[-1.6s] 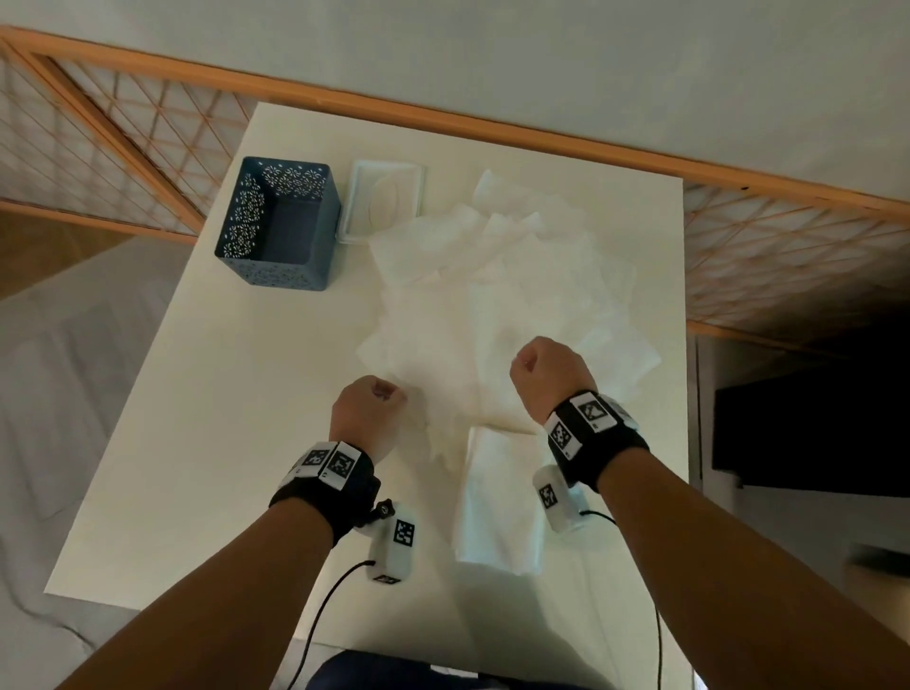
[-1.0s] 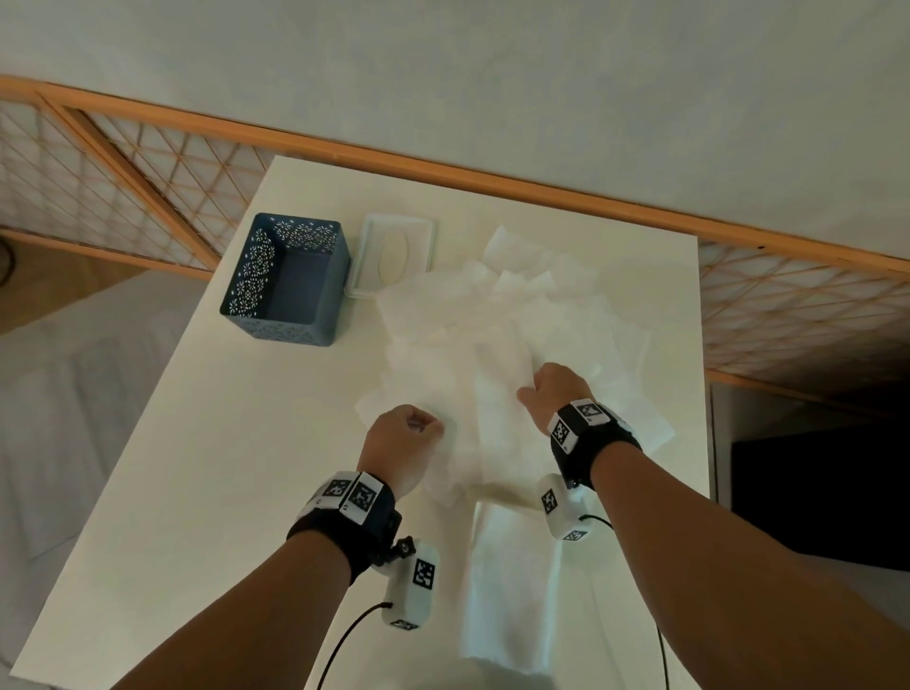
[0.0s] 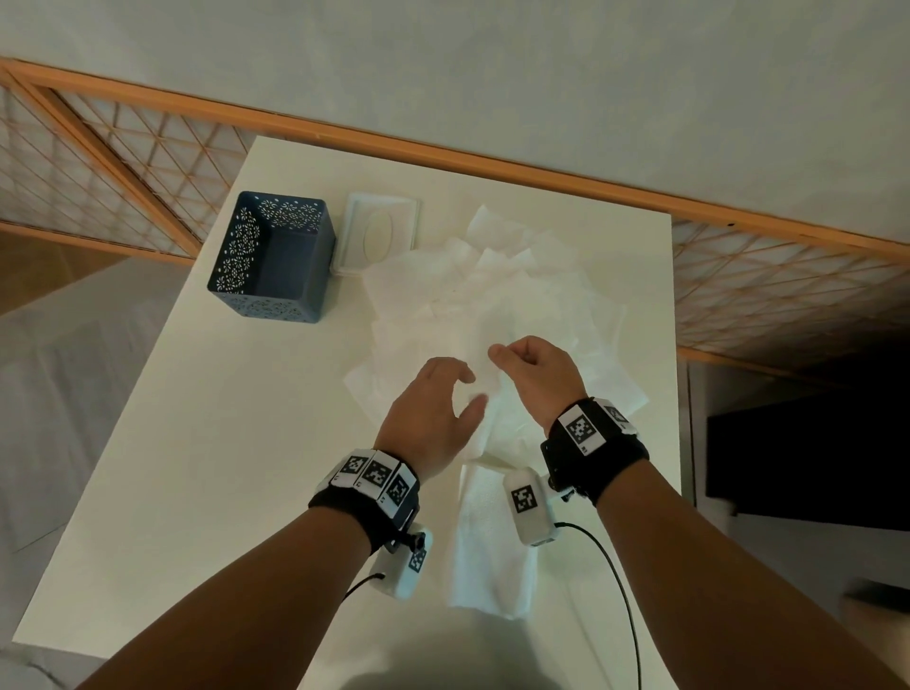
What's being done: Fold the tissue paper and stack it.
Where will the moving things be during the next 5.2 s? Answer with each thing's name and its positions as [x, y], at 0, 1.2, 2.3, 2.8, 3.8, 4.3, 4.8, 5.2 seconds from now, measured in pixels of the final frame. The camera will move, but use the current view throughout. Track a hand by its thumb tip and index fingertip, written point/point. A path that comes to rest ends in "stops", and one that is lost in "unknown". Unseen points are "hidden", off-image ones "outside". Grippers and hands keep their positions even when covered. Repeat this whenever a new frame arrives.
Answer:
white tissue sheet: [481, 376] [466, 381] [470, 401] [474, 387] [475, 481] [495, 535] stops
left hand: [483, 397]/[472, 376] [455, 356]/[459, 347] [413, 361]/[423, 350] [409, 355]/[435, 347] [466, 441]/[464, 437] [466, 492]/[445, 501] [423, 410]/[409, 423] [416, 391]/[399, 393]
right hand: [495, 343]/[505, 366] [527, 318]/[508, 333] [530, 371]/[513, 366] [543, 373]/[526, 362] [489, 435]/[491, 440] [501, 475]/[502, 473] [495, 477]/[497, 472] [510, 403]/[519, 399]

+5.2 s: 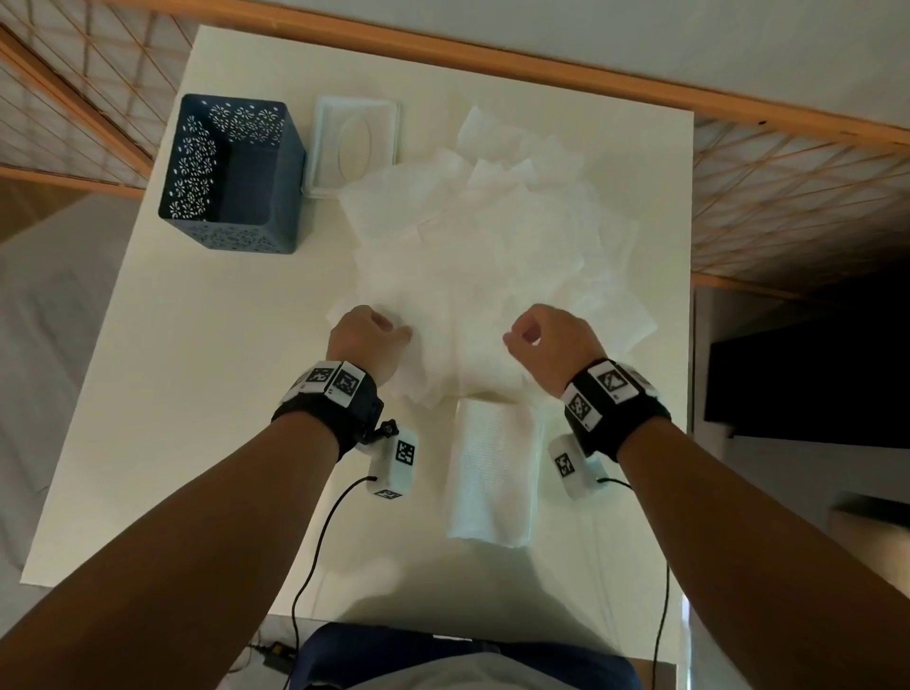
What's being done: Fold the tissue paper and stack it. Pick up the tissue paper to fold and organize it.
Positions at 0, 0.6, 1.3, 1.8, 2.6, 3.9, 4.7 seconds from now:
white tissue sheet: [462, 324] [460, 316] [462, 297] [464, 274] [466, 322] [471, 360] [460, 377]
left hand: [406, 325]/[388, 327] [432, 322]/[405, 302] [452, 310]/[447, 312] [419, 257]/[433, 233] [428, 323]/[430, 315] [380, 299]/[376, 315] [413, 309]/[376, 312]
right hand: [507, 334]/[518, 330] [495, 317]/[515, 325] [492, 274]/[501, 298] [550, 208]/[500, 232] [510, 325]/[508, 278] [544, 351]/[536, 294] [585, 364]/[548, 380]

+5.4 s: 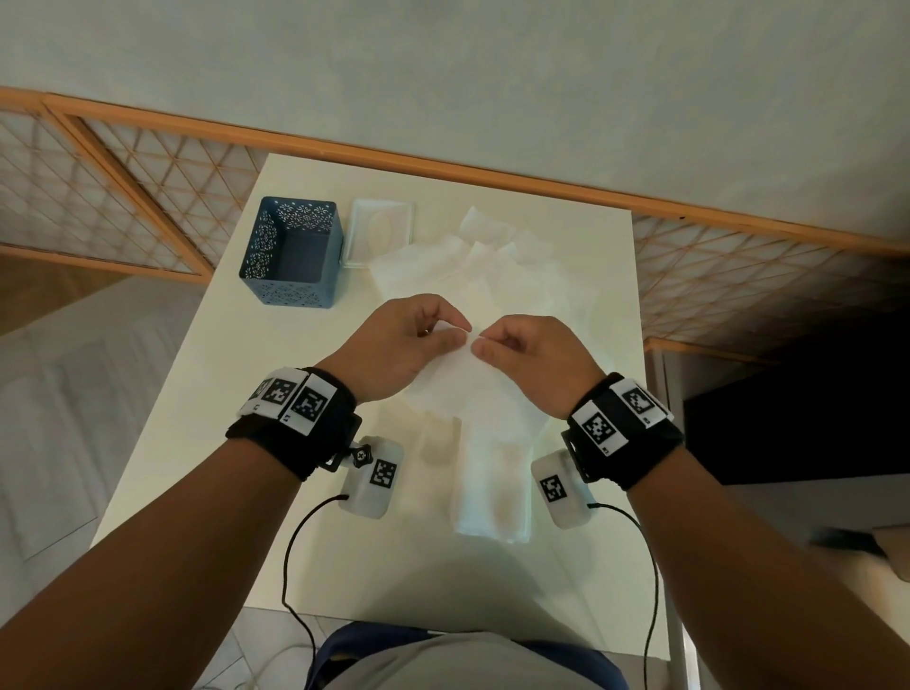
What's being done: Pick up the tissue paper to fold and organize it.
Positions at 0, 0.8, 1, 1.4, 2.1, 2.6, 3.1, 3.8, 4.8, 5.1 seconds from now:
white tissue sheet: [469, 384] [500, 452] [507, 475] [498, 480] stops
white tissue sheet: hidden hidden hidden hidden hidden [463, 337] [471, 326] [481, 339] [486, 325] [490, 329]
left hand: [460, 335]/[462, 336] [460, 450]/[452, 458] [476, 497]/[470, 510] [460, 510]/[453, 531] [469, 488]/[443, 514] [456, 396]/[439, 414] [487, 350]/[475, 337] [481, 347]/[483, 337] [471, 295]/[453, 318] [484, 300]/[465, 314]
right hand: [476, 344]/[483, 356] [515, 385]/[523, 395] [491, 412]/[492, 415] [477, 429]/[486, 425] [472, 417]/[482, 410] [510, 337]/[520, 343] [509, 334]/[510, 344] [503, 346]/[484, 343] [534, 294]/[533, 296] [529, 299]/[536, 260]

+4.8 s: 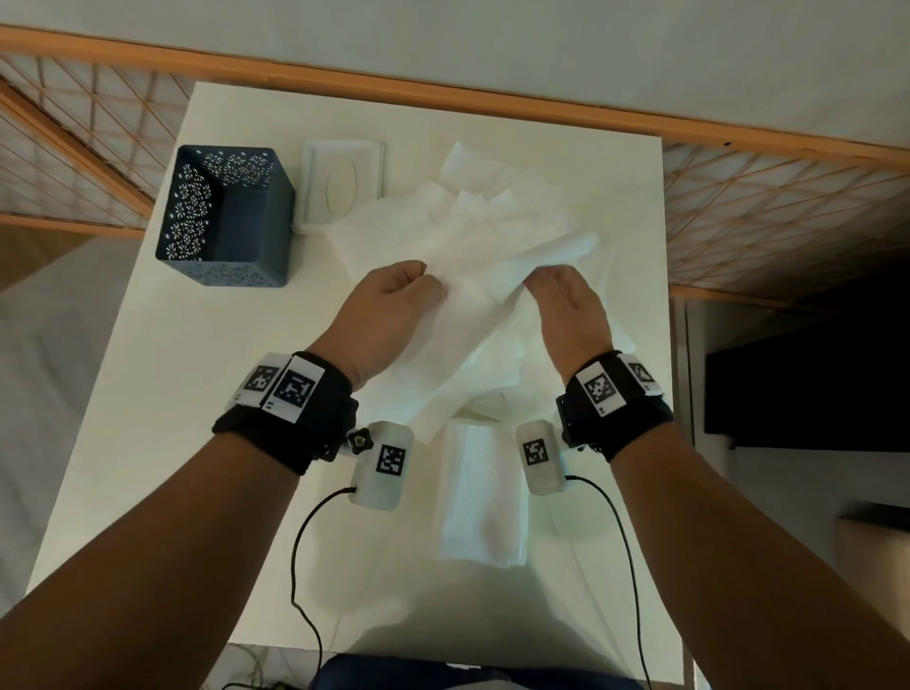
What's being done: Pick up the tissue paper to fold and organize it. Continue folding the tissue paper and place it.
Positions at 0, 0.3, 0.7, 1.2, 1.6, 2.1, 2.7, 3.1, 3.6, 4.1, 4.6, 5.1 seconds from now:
white tissue sheet: [469, 313] [472, 321] [463, 326] [454, 326] [446, 329] [476, 322] [499, 319] [481, 334] [448, 336] [471, 415] [484, 493] [483, 492]
left hand: [441, 284]/[423, 310] [459, 290]/[437, 306] [420, 272]/[401, 307] [441, 287]/[407, 318] [410, 269]/[395, 309] [396, 289]/[394, 324] [388, 273]/[430, 303] [453, 296]/[469, 322] [426, 314]/[449, 311] [447, 411]/[441, 417] [456, 483]/[446, 472] [455, 479]/[438, 471]
right hand: [530, 272]/[530, 271] [523, 283]/[532, 226] [527, 297]/[521, 281] [479, 294]/[495, 253] [472, 304]/[477, 315] [528, 284]/[526, 282] [536, 291]/[514, 277] [510, 306]/[500, 297] [488, 308]/[496, 308] [496, 416]/[508, 434] [510, 495]/[528, 517] [505, 480]/[520, 498]

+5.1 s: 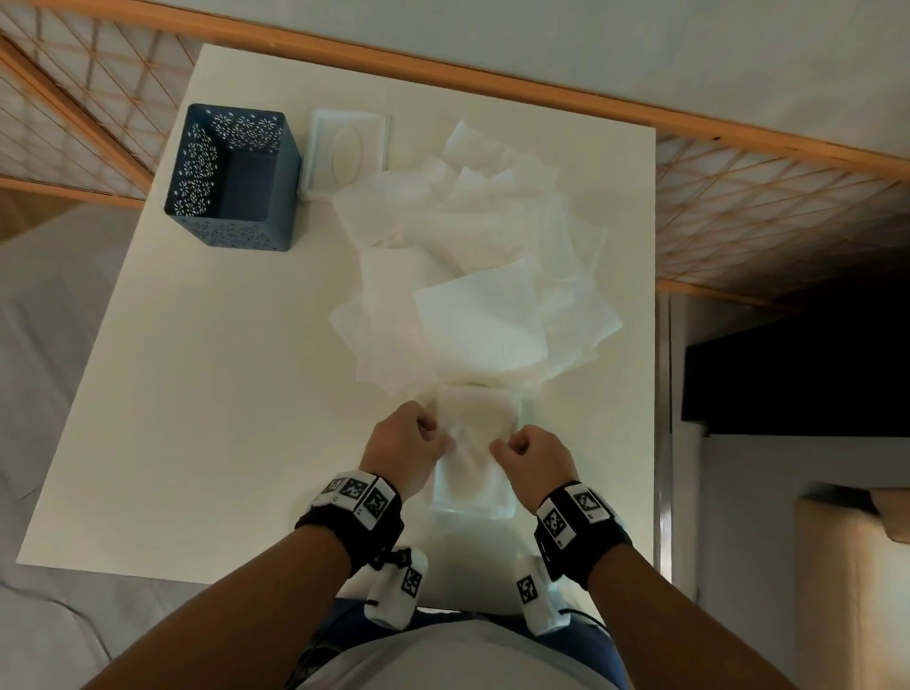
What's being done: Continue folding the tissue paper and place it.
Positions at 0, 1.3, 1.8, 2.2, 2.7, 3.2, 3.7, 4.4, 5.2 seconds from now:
white tissue sheet: [476, 447] [465, 503] stops
white tissue sheet: [483, 320] [457, 344] [427, 295] [455, 294] [463, 299] [466, 309] [474, 320] [469, 305] [459, 370]
left hand: [449, 438]/[434, 430] [471, 303]/[461, 307] [431, 227]/[423, 233] [347, 173]/[407, 242] [402, 249]/[399, 265] [411, 260]/[420, 254] [373, 251]/[403, 248] [415, 261]/[421, 240] [437, 331]/[441, 328]
right hand: [496, 440]/[510, 456] [483, 305]/[481, 305] [501, 285]/[514, 297] [525, 221]/[516, 236] [535, 254]/[528, 244] [537, 264]/[527, 240] [569, 285]/[566, 292] [588, 251]/[555, 243] [503, 342]/[509, 344]

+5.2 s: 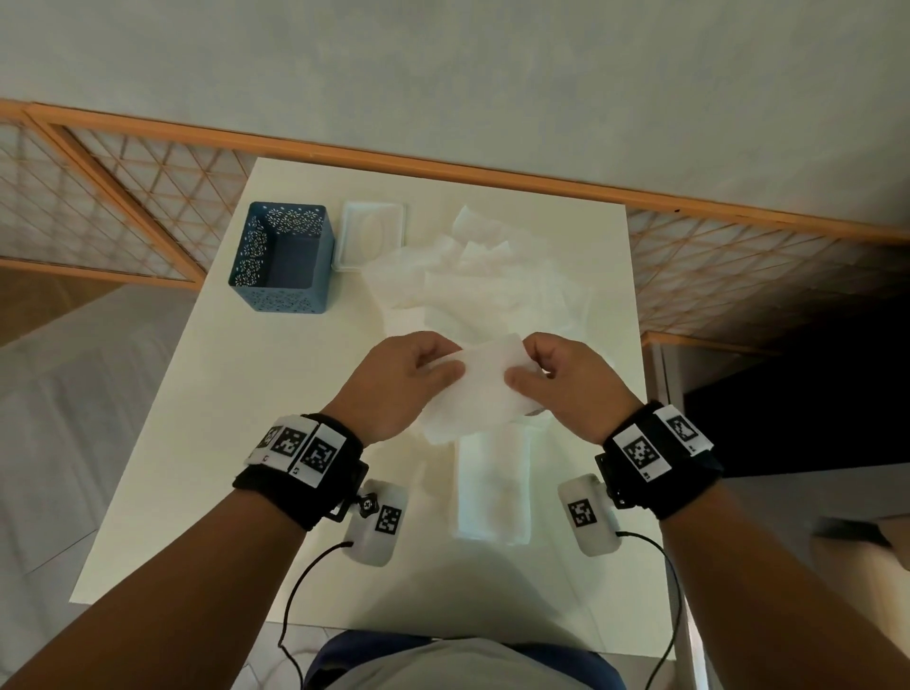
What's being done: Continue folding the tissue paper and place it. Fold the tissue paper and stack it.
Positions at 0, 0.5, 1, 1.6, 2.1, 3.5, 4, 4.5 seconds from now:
white tissue sheet: [481, 387] [490, 446] [490, 477] stops
white tissue sheet: hidden [473, 380] [473, 380] [473, 380] [473, 380] [503, 334] [458, 358] [471, 374]
left hand: [459, 363]/[462, 361] [468, 438]/[461, 446] [460, 471]/[456, 483] [453, 462]/[449, 487] [446, 442]/[424, 462] [447, 324]/[452, 326] [410, 331]/[415, 347] [437, 367]/[436, 341]
right hand: [512, 372]/[517, 374] [512, 436]/[514, 439] [512, 456]/[524, 470] [510, 458]/[526, 471] [506, 364]/[529, 356] [558, 302]/[562, 304] [535, 362]/[551, 314] [533, 370]/[529, 335]

